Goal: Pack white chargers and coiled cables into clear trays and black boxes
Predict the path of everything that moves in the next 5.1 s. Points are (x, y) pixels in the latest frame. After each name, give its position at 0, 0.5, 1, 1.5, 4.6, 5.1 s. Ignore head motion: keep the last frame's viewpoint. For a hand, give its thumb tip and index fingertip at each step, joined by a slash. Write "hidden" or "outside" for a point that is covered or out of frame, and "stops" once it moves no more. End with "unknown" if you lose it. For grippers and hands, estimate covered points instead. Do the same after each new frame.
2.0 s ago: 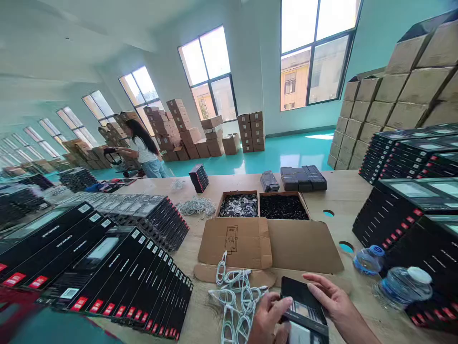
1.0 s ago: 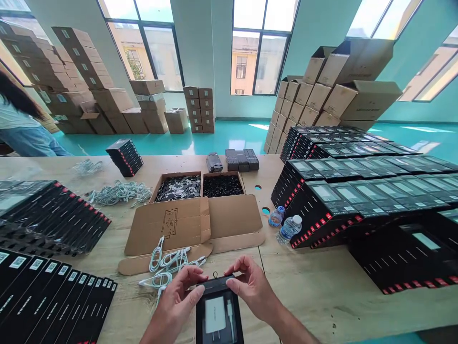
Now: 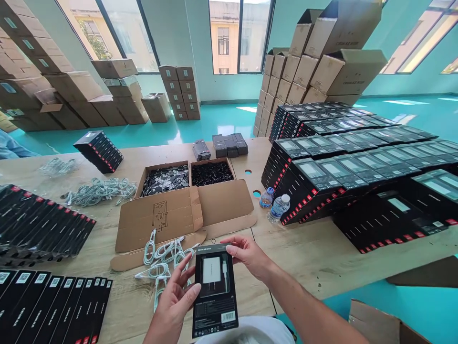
black charger retail box: (214, 290) (209, 285) (170, 295) hidden hidden hidden
left hand: (198, 276)/(191, 254) (193, 277)/(187, 257) (103, 340)/(110, 306) unknown
right hand: (225, 247)/(220, 244) (219, 254)/(214, 235) (177, 270)/(191, 236) unknown

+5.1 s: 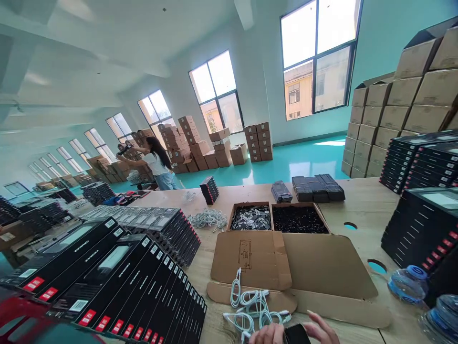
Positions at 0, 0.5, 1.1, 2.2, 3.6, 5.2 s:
black charger retail box: hidden outside hidden (224, 333) stops
clear tray with white charger: hidden (293, 328) outside stops
coiled white cable: hidden hidden (270, 315) (267, 292) (298, 324) (301, 340)

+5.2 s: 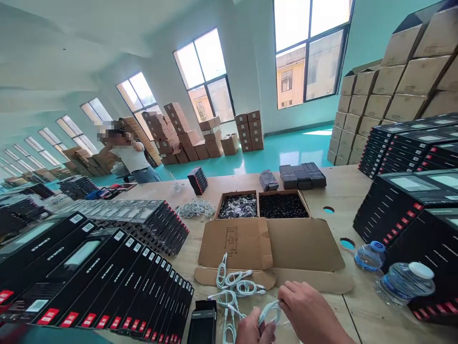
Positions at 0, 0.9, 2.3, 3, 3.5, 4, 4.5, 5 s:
clear tray with white charger: outside outside (287, 298) (275, 282) (266, 283) (267, 282) (270, 296) (252, 296)
coiled white cable: (270, 313) (263, 295) (297, 316) (292, 308) (283, 307) (288, 311) (290, 323) (270, 320)
right hand: (280, 296)/(278, 308) (273, 285)/(278, 281) (309, 321)/(306, 328) (299, 274)/(289, 262) (288, 290)/(279, 275) (296, 301)/(284, 285) (279, 317)/(274, 302) unknown

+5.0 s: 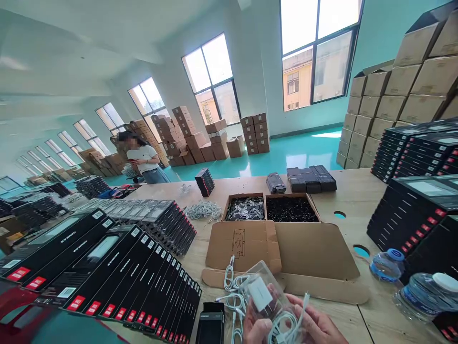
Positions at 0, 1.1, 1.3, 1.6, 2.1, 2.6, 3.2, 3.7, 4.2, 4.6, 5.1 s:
clear tray with white charger: (264, 300) (268, 299) (266, 297) (265, 298) (263, 294) (269, 298) (273, 314) (273, 307) (276, 313) (265, 298) (275, 318)
coiled white cable: (285, 326) (286, 330) (284, 332) (284, 335) (281, 329) (284, 330) outside (285, 343) outside (274, 327) outside
left hand: (266, 318)/(264, 295) (278, 308)/(263, 278) (276, 309)/(264, 279) (276, 310)/(261, 281) (273, 305)/(260, 279) (277, 313)/(267, 284) (280, 328)/(269, 296) (283, 325)/(267, 286) (285, 329)/(272, 293) (270, 314)/(260, 279) (280, 335)/(284, 306)

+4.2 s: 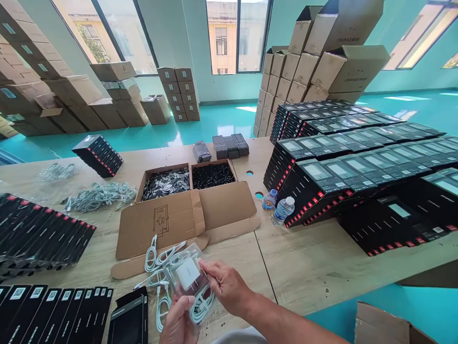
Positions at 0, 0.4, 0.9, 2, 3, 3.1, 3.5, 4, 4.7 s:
black charger retail box: (129, 321) (129, 321) (129, 321) (181, 290) (220, 274) (218, 274) (219, 268) (223, 268) (228, 303)
clear tray with white charger: (190, 281) (177, 276) (187, 287) (197, 241) (220, 268) (217, 268) (218, 267) (223, 269) (226, 292)
coiled white cable: (202, 305) (186, 296) (191, 312) (184, 252) hidden hidden hidden (231, 275) (237, 292)
left hand: (196, 292)/(189, 264) (179, 290)/(176, 258) (190, 301)/(198, 271) (187, 295)/(176, 257) unknown
right hand: (207, 276)/(196, 262) (194, 281)/(191, 247) (201, 281)/(197, 250) (217, 235)/(218, 217) (226, 283)/(212, 262) (227, 277)/(212, 262) (229, 256)/(214, 253) (230, 238)/(233, 239) (231, 258)/(235, 254)

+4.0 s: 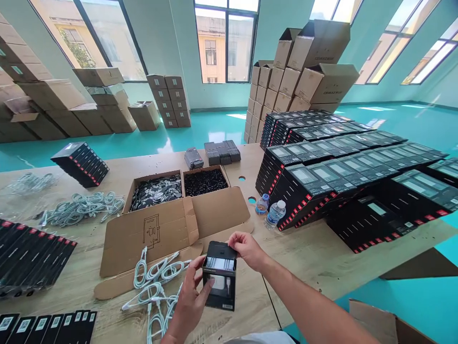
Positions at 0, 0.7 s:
black charger retail box: (220, 277) (229, 310)
clear tray with white charger: (220, 278) (224, 302)
coiled white cable: (228, 284) (235, 300)
left hand: (210, 276)/(205, 258) (209, 272)/(201, 270)
right hand: (226, 246)/(229, 247) (228, 265)/(231, 262)

